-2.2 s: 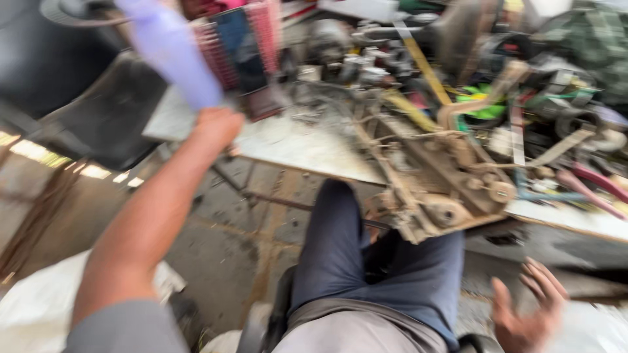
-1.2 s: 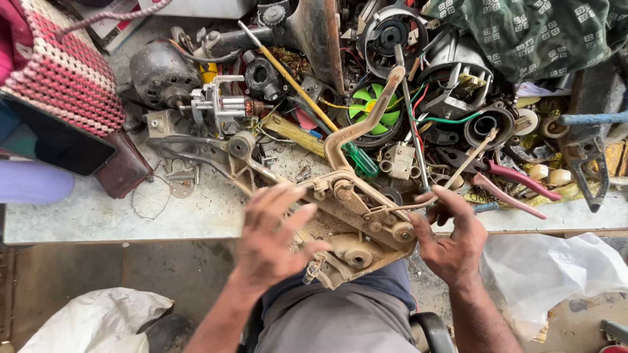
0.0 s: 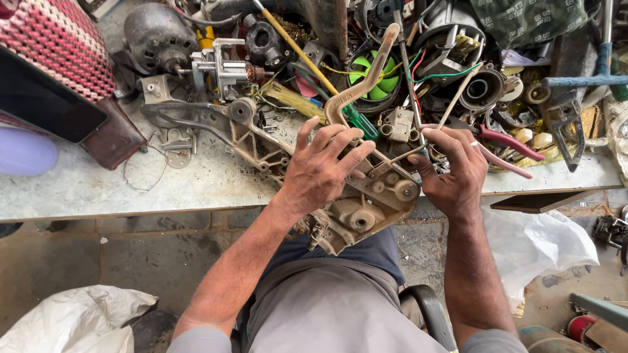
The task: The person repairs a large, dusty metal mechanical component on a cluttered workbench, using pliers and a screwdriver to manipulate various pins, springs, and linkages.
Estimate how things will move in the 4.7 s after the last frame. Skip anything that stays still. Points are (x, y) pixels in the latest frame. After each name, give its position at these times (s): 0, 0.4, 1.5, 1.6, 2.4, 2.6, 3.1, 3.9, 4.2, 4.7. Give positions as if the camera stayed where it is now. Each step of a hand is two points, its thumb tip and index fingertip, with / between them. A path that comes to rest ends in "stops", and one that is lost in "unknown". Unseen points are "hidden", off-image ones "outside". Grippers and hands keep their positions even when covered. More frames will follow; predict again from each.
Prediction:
left hand: (351, 161)/(370, 143) (349, 159)/(369, 152) (361, 171)/(368, 152) (365, 175)/(372, 153) outside unknown
right hand: (405, 155)/(427, 131) (415, 144)/(427, 134) (481, 184)/(486, 184) (469, 194)/(476, 196) (465, 204)/(479, 210) (470, 204)/(484, 210) (485, 218)/(481, 213) (490, 222)/(486, 216) (483, 214)/(488, 206) (482, 213)/(488, 212)

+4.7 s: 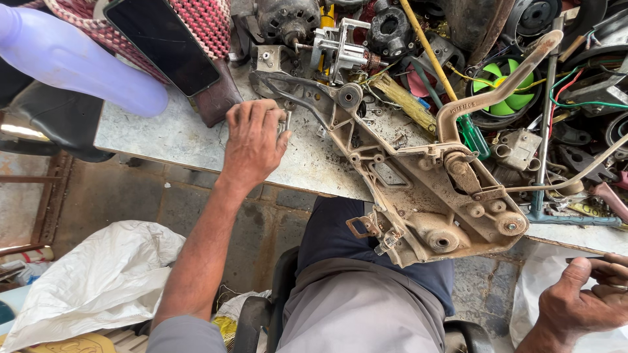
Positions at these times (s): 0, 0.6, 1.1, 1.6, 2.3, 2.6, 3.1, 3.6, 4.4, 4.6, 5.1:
red and pink handled pliers: (601, 181) (601, 181) (601, 181) (601, 181) (604, 183) (613, 193) (626, 219) outside (493, 275) outside (482, 274)
silver metal pin: hidden (338, 162) (461, 199) (487, 203) (485, 214) (488, 219) (487, 221) (487, 223) (486, 224) (486, 225) (484, 214)
left hand: (293, 133)/(280, 115) (323, 158)/(325, 146) (451, 204)/(459, 200) (470, 200)/(488, 195) (464, 205)/(493, 202) (465, 207)/(497, 205) (465, 206)/(495, 208) (467, 210)/(495, 210) (461, 210)/(490, 207) (455, 209)/(487, 203) (455, 204)/(486, 196)
right hand: (584, 266)/(591, 266) (563, 258)/(592, 262) (554, 250)/(582, 260) (558, 252)/(586, 262) (603, 224)/outside outside (599, 231)/outside outside (475, 291)/(491, 277) (472, 314)/(486, 302) (452, 288)/(462, 278)

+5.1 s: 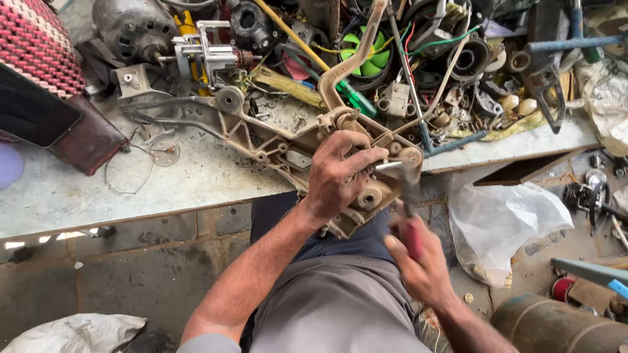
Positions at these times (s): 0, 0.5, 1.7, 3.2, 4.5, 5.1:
dusty metal bracket with pedal lever and rod: (329, 162) (329, 162) (329, 162) (337, 159) (342, 150) (336, 152)
red and pink handled pliers: (410, 218) (427, 211) (433, 203) (431, 190) (434, 188) (439, 210)
silver metal pin: (389, 166) (342, 148) (141, 156) (147, 169) stops
left hand: (367, 166)/(385, 150) (348, 148)/(346, 136) (161, 156)/(141, 152) (313, 224)/(293, 210) (320, 215)/(298, 192) (319, 212)/(295, 192)
right hand: (392, 240)/(397, 228) (403, 238)/(403, 226) (405, 223)/(404, 214) (398, 213)/(399, 204) (406, 203)/(401, 196) (410, 225)/(406, 216)

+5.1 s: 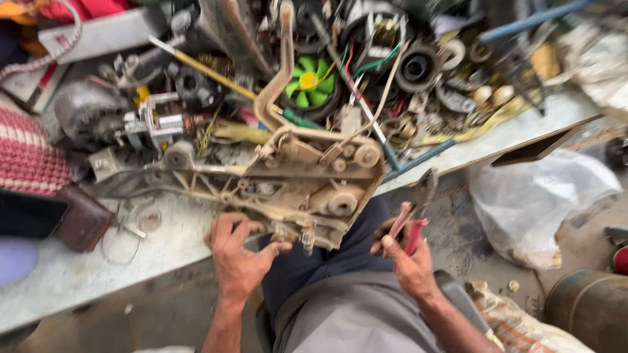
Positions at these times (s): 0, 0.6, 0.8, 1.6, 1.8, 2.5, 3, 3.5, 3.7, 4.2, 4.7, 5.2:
red and pink handled pliers: (414, 216) (502, 175) (509, 170) (501, 162) (505, 152) (494, 162) (492, 163) (515, 153) (512, 156) (523, 177) (523, 181) (518, 184)
left hand: (290, 244)/(262, 230) (290, 252)/(259, 237) (291, 251)/(259, 231) (329, 256)/(282, 219) (324, 247)/(276, 216) (322, 260)/(278, 215) (320, 253)/(277, 208) (328, 266)/(282, 211) (328, 263)/(282, 212) (329, 264)/(282, 214) (322, 256)/(281, 209) (314, 252)/(279, 220)
right hand: (388, 238)/(385, 228) (485, 148)/(482, 148) (481, 145)/(488, 144) (477, 140)/(481, 141) (468, 139)/(522, 140) (481, 140)/(484, 145) (480, 144)/(480, 146) (477, 144)/(516, 137) (474, 147)/(528, 141) (481, 152)/(526, 155) (483, 152)/(505, 149) (475, 152)/(491, 159)

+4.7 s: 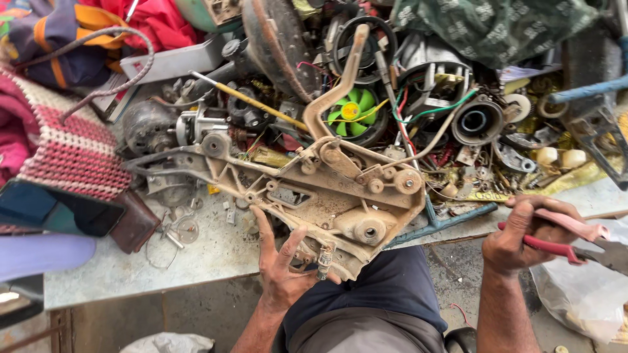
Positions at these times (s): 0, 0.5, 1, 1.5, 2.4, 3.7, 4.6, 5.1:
dusty metal bracket with pedal lever and rod: (319, 199) (318, 204) (310, 209) (310, 214) (303, 207) stops
red and pink handled pliers: (574, 241) (572, 241) (566, 232) (567, 165) (532, 117) (511, 133) stops
round metal housing: (477, 122) (477, 122) (477, 122) (477, 122) (477, 122) (600, 42) (579, 47) (579, 47)
left hand: (338, 278)/(305, 228) (333, 272)/(303, 235) (321, 276)/(296, 241) (316, 274)/(297, 244) (311, 270)/(292, 236) stops
right hand: (530, 202)/(557, 203) (521, 199)/(540, 210) (515, 194)/(540, 197) (522, 175)/(554, 165) (506, 151)/(581, 129) (579, 74)/outside (551, 88)/outside (494, 165)/(486, 159)

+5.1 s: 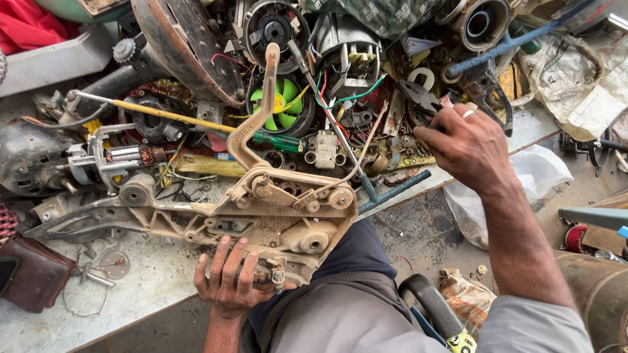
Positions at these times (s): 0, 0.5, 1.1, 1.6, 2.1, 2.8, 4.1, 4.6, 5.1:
red and pink handled pliers: (432, 103) (432, 103) (432, 103) (432, 103) (432, 103) (432, 103) (445, 109) (471, 197) (382, 244)
small flat metal strip: hidden hidden (345, 231) (309, 237) (290, 200) (292, 197) (299, 215) (295, 210) (300, 207)
left hand: (285, 280)/(255, 256) (284, 278)/(259, 255) (313, 304)/(278, 268) (295, 251)/(294, 242) (291, 205)/(289, 198) (295, 207)/(294, 201) (300, 206)/(302, 199) (292, 205)/(300, 197) (293, 204)/(300, 197)
right hand: (424, 137)/(418, 134) (421, 142)/(421, 137) (364, 239)/(364, 231) (326, 261)/(323, 249) (359, 241)/(363, 219) (388, 226)/(394, 206) (451, 130)/(471, 101) (461, 237)/(445, 195) (385, 275)/(383, 229)

